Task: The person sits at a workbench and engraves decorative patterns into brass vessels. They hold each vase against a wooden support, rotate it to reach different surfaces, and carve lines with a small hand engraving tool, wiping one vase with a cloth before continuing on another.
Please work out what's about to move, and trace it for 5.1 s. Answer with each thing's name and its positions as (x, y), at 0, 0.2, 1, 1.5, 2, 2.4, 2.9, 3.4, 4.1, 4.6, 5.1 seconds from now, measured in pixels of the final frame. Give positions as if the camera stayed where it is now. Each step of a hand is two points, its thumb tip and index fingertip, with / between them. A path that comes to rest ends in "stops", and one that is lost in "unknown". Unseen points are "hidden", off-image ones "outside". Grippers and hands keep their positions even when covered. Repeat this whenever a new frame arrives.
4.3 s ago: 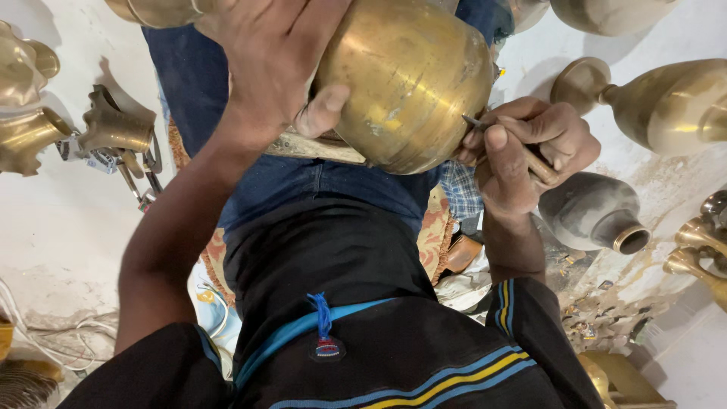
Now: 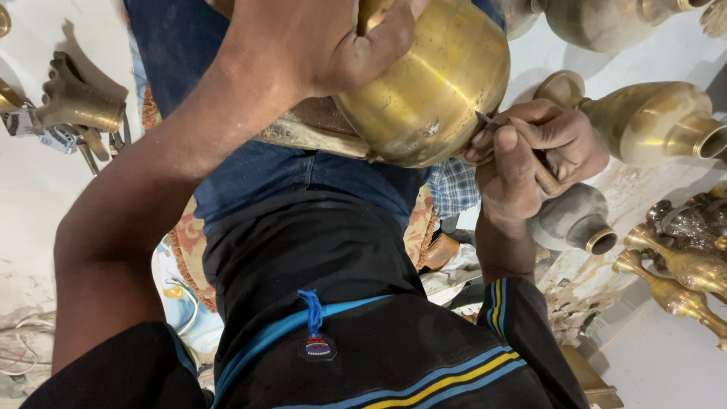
footed brass vase: hidden hidden (393, 52) (388, 45) (386, 39) (382, 44) (358, 44) (365, 46) (372, 48) (371, 52) (370, 54)
small metal engraving tool: (523, 153) (520, 154) (561, 110) (519, 175) (489, 186) (485, 188) (485, 192) (489, 193) (495, 193) stops
right hand: (518, 130)/(505, 126) (513, 136)/(499, 131) (583, 113)/(586, 108) (512, 165)/(516, 161) (472, 176)/(479, 167) (469, 176)/(481, 173) (473, 174)/(482, 180) (478, 178)/(488, 184) (486, 178)/(491, 190) stops

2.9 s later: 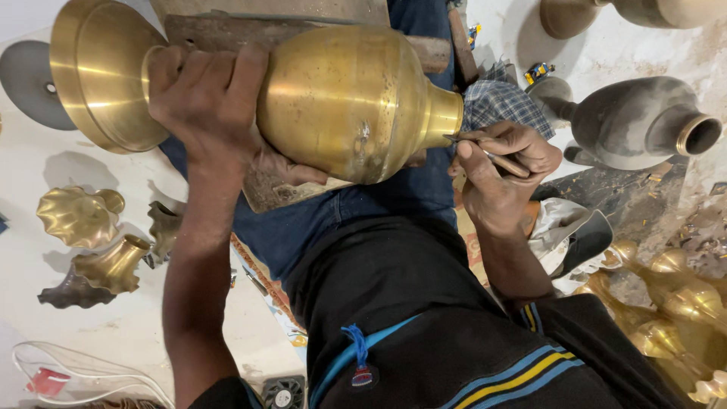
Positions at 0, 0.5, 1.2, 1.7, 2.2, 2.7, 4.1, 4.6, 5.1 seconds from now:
small metal engraving tool: (488, 155) (492, 154) (495, 152) (498, 150) (497, 149) (499, 151) (500, 148) (500, 155) (522, 134)
left hand: (317, 128)/(256, 56) (339, 164)/(256, 61) (310, 153)/(266, 44) (306, 109)/(274, 47) (305, 137)/(266, 55) (285, 97)/(265, 48) (298, 128)/(268, 57) unknown
right hand: (467, 144)/(479, 145) (473, 145)/(486, 146) (478, 142)/(491, 151) (481, 143)/(493, 145) (478, 142)/(492, 145) (480, 145)/(493, 146) (483, 140)/(501, 145) (481, 145)/(499, 146) (505, 126)/(521, 131)

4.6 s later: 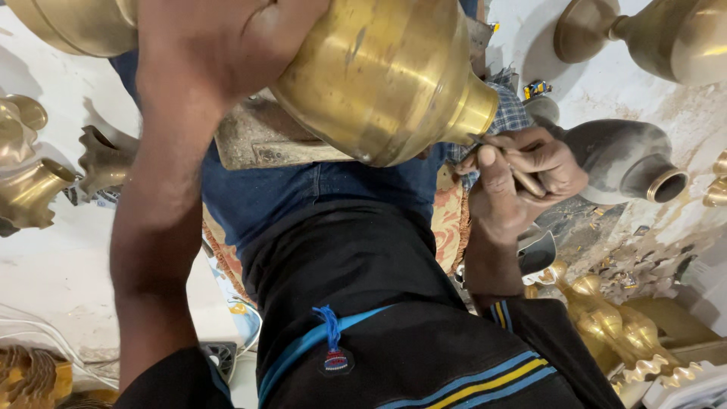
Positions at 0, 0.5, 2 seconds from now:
small metal engraving tool: (509, 166) (538, 149) (520, 156)
right hand: (494, 151)/(510, 156) (523, 136)/(536, 146) (498, 151)/(511, 147)

